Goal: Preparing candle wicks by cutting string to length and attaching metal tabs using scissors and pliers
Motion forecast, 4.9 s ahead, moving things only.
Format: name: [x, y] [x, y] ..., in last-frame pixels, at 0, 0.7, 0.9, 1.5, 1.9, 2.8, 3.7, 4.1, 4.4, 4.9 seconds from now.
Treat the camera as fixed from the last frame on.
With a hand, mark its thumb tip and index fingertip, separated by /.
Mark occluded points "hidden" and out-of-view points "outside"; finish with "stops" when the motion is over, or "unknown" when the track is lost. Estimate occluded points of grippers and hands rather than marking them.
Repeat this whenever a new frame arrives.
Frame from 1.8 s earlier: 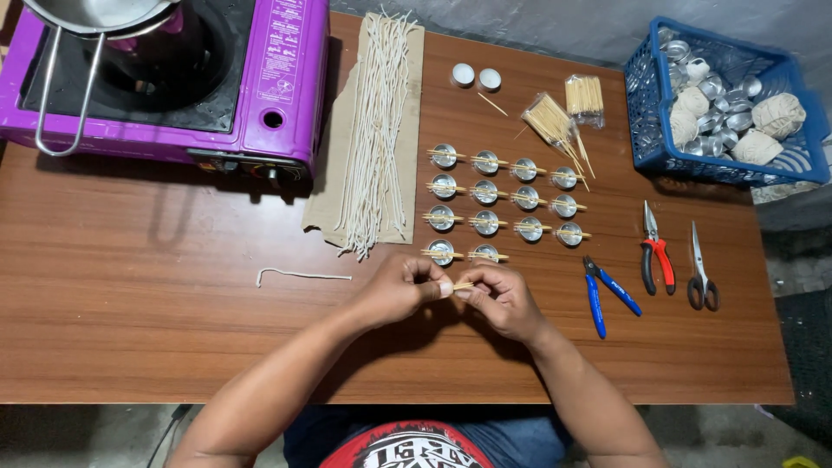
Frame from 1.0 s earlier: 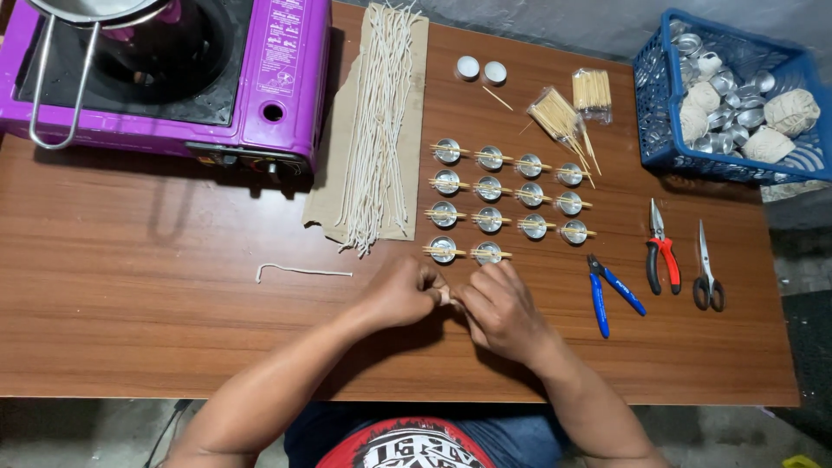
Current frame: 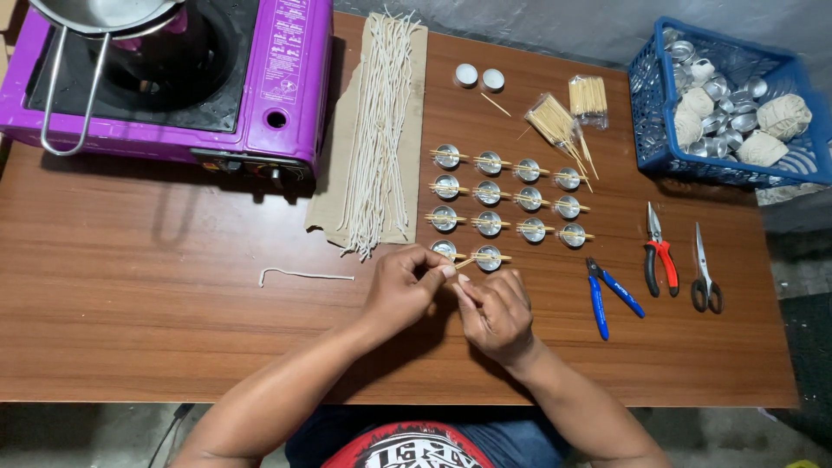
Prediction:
pair of wooden toothpicks: [460, 265] [460, 265] [460, 265] [461, 287] [459, 315] [461, 275] [473, 290] [476, 289] [472, 277] [478, 279]
small coil of thin wire: hidden hidden hidden hidden hidden hidden [495, 312] [499, 312] [502, 294] [499, 282]
blue-handled wire cutters: [605, 289] [605, 289] [605, 289] [605, 289] [605, 289] [605, 289] [605, 289] [601, 281] [609, 297] [483, 336]
left hand: [451, 269]/[452, 267] [455, 272]/[456, 269] [453, 270]/[454, 270] [454, 290]/[452, 289] [448, 320]/[448, 316] [448, 282]/[452, 281] [458, 303]/[465, 300] [461, 296]/[466, 292] [460, 285]/[466, 279] [467, 286]/[467, 279]
right hand: [457, 284]/[462, 285] [467, 283]/[468, 276] [468, 280]/[466, 276] [464, 283]/[459, 281] [462, 307]/[456, 304] [462, 286]/[459, 280] [486, 309]/[492, 291] [584, 292]/[622, 274] [618, 303]/[609, 277] [499, 331]/[463, 318]

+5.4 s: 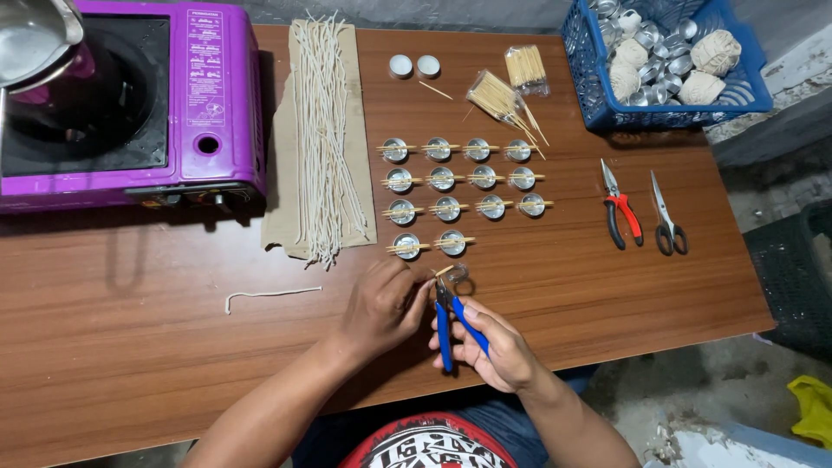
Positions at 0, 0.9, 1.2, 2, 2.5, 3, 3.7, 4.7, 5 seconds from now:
pair of wooden toothpicks: [441, 273] [444, 279] [443, 277] [441, 281] [432, 269] [433, 266] [428, 258] stops
small coil of thin wire: [456, 274] [454, 289] [449, 296] [441, 310] hidden hidden [578, 267] stops
blue-handled wire cutters: [452, 320] [456, 324] [454, 328] [476, 279] [555, 246] [543, 243] [547, 251] stops
left hand: [428, 282]/[426, 277] [433, 287]/[432, 283] [430, 284]/[426, 285] [431, 287]/[434, 282] [425, 281]/[428, 274] [428, 277]/[431, 272] [425, 271]/[424, 265] [427, 272]/[428, 264] [422, 267]/[422, 259]
right hand: [465, 309]/[434, 302] [466, 312]/[448, 319] [468, 322]/[439, 313] [445, 290]/[456, 274] [551, 240]/[559, 231] [531, 248]/[555, 232] [606, 209]/[635, 195] [441, 273]/[438, 261] [432, 272]/[427, 264]

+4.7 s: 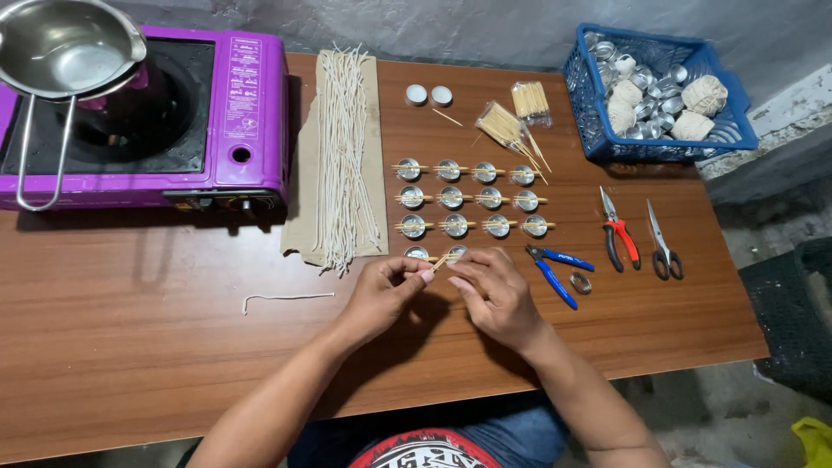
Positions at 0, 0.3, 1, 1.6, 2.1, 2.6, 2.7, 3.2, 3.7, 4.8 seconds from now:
pair of wooden toothpicks: [438, 264] [436, 262] [441, 273] [442, 275] [443, 273] [443, 270] [443, 270] [447, 280] [444, 271] [436, 262]
red and black needle-nose pliers: [615, 226] [615, 226] [615, 226] [615, 226] [615, 226] [615, 226] [615, 226] [615, 226] [616, 224] [481, 308]
right hand: [451, 279]/[449, 268] [443, 278]/[439, 270] [444, 275]/[452, 258] [441, 276]/[438, 268] [445, 275]/[440, 267] [445, 274]/[439, 264] [444, 274]/[438, 265] [443, 280]/[440, 276] [600, 225]/[625, 234] [489, 326]/[495, 334]

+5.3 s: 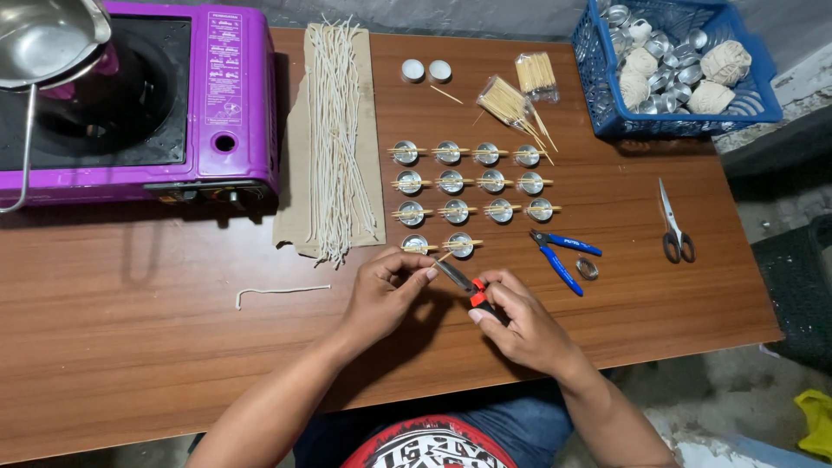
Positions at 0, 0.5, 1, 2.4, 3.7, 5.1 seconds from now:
right hand: [476, 318]/[492, 316] [468, 308]/[485, 311] [464, 315]/[486, 312] [492, 315]/[480, 307] stops

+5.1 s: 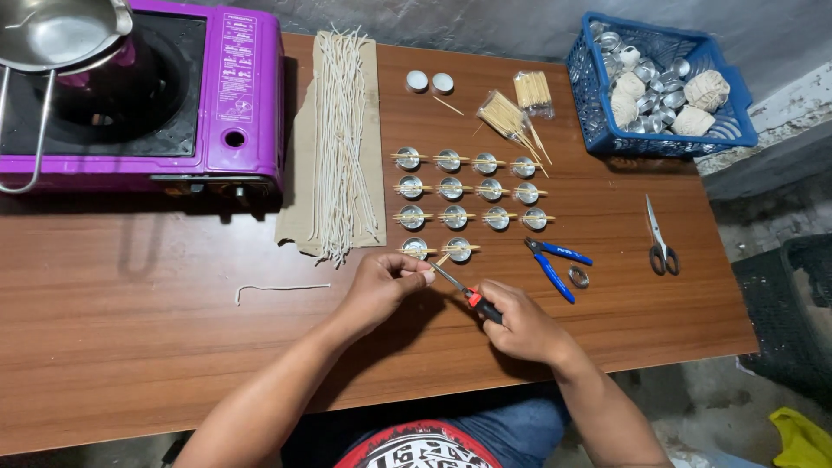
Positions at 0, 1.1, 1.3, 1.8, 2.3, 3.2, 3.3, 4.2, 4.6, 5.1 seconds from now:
red and black needle-nose pliers: [472, 298] [470, 296] [469, 294] [469, 293] [459, 295] [455, 298] [454, 298] [454, 303] [457, 301] [468, 298]
right hand: [490, 321]/[480, 314] [487, 322]/[482, 316] [484, 320]/[476, 313] [481, 321]/[476, 314] [472, 326]/[466, 319] [466, 330]/[459, 323] [462, 332]/[454, 324] [457, 331]/[447, 322] [464, 330]/[459, 320] [467, 342]/[471, 317]

